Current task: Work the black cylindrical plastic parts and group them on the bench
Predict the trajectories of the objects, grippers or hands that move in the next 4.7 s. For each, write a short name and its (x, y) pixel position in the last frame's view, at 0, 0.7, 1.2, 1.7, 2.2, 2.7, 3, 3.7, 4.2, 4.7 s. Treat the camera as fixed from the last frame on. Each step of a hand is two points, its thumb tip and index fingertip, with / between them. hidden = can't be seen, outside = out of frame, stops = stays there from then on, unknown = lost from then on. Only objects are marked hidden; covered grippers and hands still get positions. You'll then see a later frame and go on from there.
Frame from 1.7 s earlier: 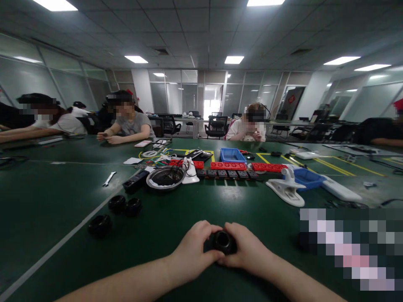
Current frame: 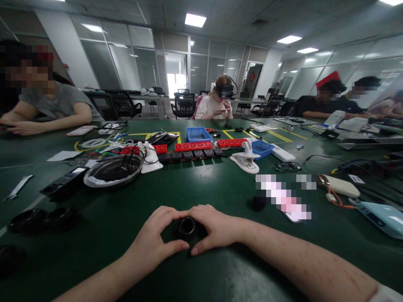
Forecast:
left hand: (184, 240)/(187, 214) (184, 239)/(182, 218) (184, 243)/(185, 225) (184, 243)/(192, 221) (186, 236)/(184, 221) (183, 243)/(190, 223) (185, 237)/(182, 222) (185, 238)/(184, 223) stops
right hand: (193, 255)/(180, 220) (179, 259)/(185, 219) (187, 254)/(192, 232) (195, 246)/(189, 235) (175, 255)/(192, 225) (193, 249)/(190, 231) (177, 249)/(190, 225) (178, 253)/(189, 227) (195, 248)/(188, 231) (186, 260)/(178, 228)

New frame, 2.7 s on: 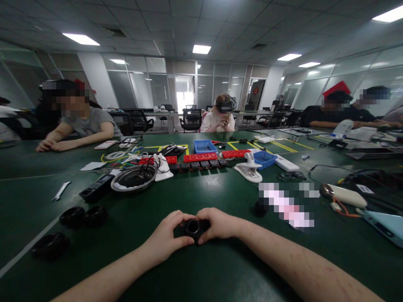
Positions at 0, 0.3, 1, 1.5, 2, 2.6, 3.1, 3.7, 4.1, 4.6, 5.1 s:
left hand: (191, 239)/(197, 222) (192, 235)/(190, 222) (192, 235)/(191, 223) (190, 241)/(196, 222) (191, 241)/(194, 223) (191, 239)/(192, 225) (190, 240)/(195, 223) (187, 238)/(194, 222) (190, 236)/(191, 224) (190, 241)/(194, 226) (194, 248)/(192, 215)
right hand: (199, 246)/(197, 231) (186, 245)/(197, 226) (187, 248)/(196, 227) (201, 245)/(195, 230) (194, 253)/(187, 227) (185, 250)/(198, 229) (196, 248)/(197, 230) (199, 246)/(194, 230) (186, 246)/(199, 228) (195, 249)/(197, 231) (188, 238)/(193, 203)

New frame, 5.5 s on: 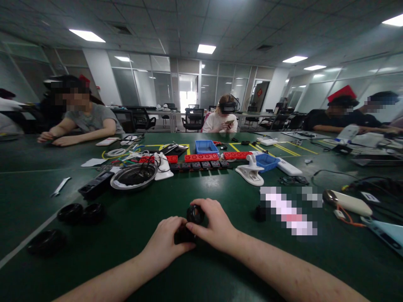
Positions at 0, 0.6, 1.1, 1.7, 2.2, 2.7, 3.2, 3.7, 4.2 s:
black cylindrical threaded fitting: (184, 234) (138, 245) (77, 251) (71, 242) stops
black plastic ring nut: (195, 214) (198, 217) (196, 219) (197, 218) (197, 219) hidden hidden hidden (55, 232)
left hand: (192, 244)/(188, 231) (136, 263)/(140, 243) (77, 268)/(65, 241) (101, 277)/(107, 260) (197, 226)/(196, 206) (193, 220)/(196, 219) (116, 257)/(125, 237) unknown
right hand: (189, 226)/(190, 208) (196, 223)/(200, 213) (196, 225)/(193, 207) (194, 222)/(193, 207) (211, 203)/(204, 204) (206, 207)/(203, 203) (202, 212)/(199, 211) (201, 211)/(200, 211) (200, 213)/(200, 215)

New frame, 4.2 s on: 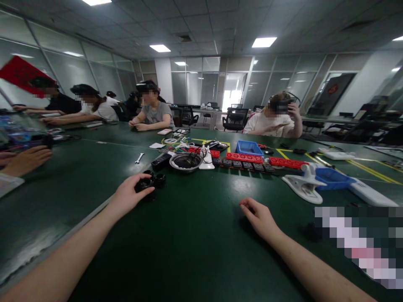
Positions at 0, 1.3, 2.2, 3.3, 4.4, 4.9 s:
black cylindrical fitting with nut: (314, 231) hidden (229, 218) (230, 219) (229, 219) (231, 224)
left hand: (153, 187)/(150, 177) (244, 252)/(258, 231) (230, 224)/(227, 197) (227, 226)/(236, 211) (228, 226)/(229, 214) (227, 232)/(235, 218)
right hand: (242, 206)/(240, 208) (306, 219)/(318, 202) (230, 237)/(225, 197) (234, 233)/(227, 216) (224, 226)/(232, 221) (231, 239)/(231, 225)

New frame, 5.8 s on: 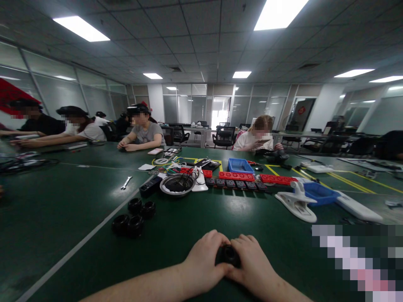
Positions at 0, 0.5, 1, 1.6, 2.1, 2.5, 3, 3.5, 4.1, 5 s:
right hand: (224, 269)/(229, 256) (229, 278)/(229, 258) (235, 274)/(226, 258) (226, 268)/(226, 252) (227, 269)/(231, 257) (233, 271)/(224, 252) (223, 266)/(231, 255) (231, 271)/(230, 259) (231, 267)/(228, 256) (228, 270)/(232, 257)

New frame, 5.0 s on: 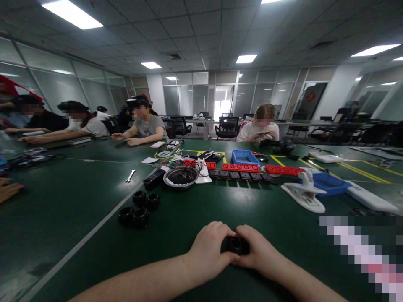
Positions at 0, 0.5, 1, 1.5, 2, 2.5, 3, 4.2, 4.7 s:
left hand: (237, 257)/(233, 239) (234, 257)/(238, 238) (235, 257)/(234, 240) (233, 257)/(231, 241) (235, 260)/(239, 241) (235, 261)/(237, 241) (235, 259)/(232, 242) (237, 266)/(239, 248) (235, 265)/(240, 245)
right hand: (233, 259)/(238, 247) (238, 260)/(234, 250) (231, 259)/(233, 244) (231, 259)/(237, 248) (240, 267)/(235, 250) (237, 268)/(230, 248) (229, 260)/(235, 246) (239, 277)/(237, 254) (243, 271)/(234, 255)

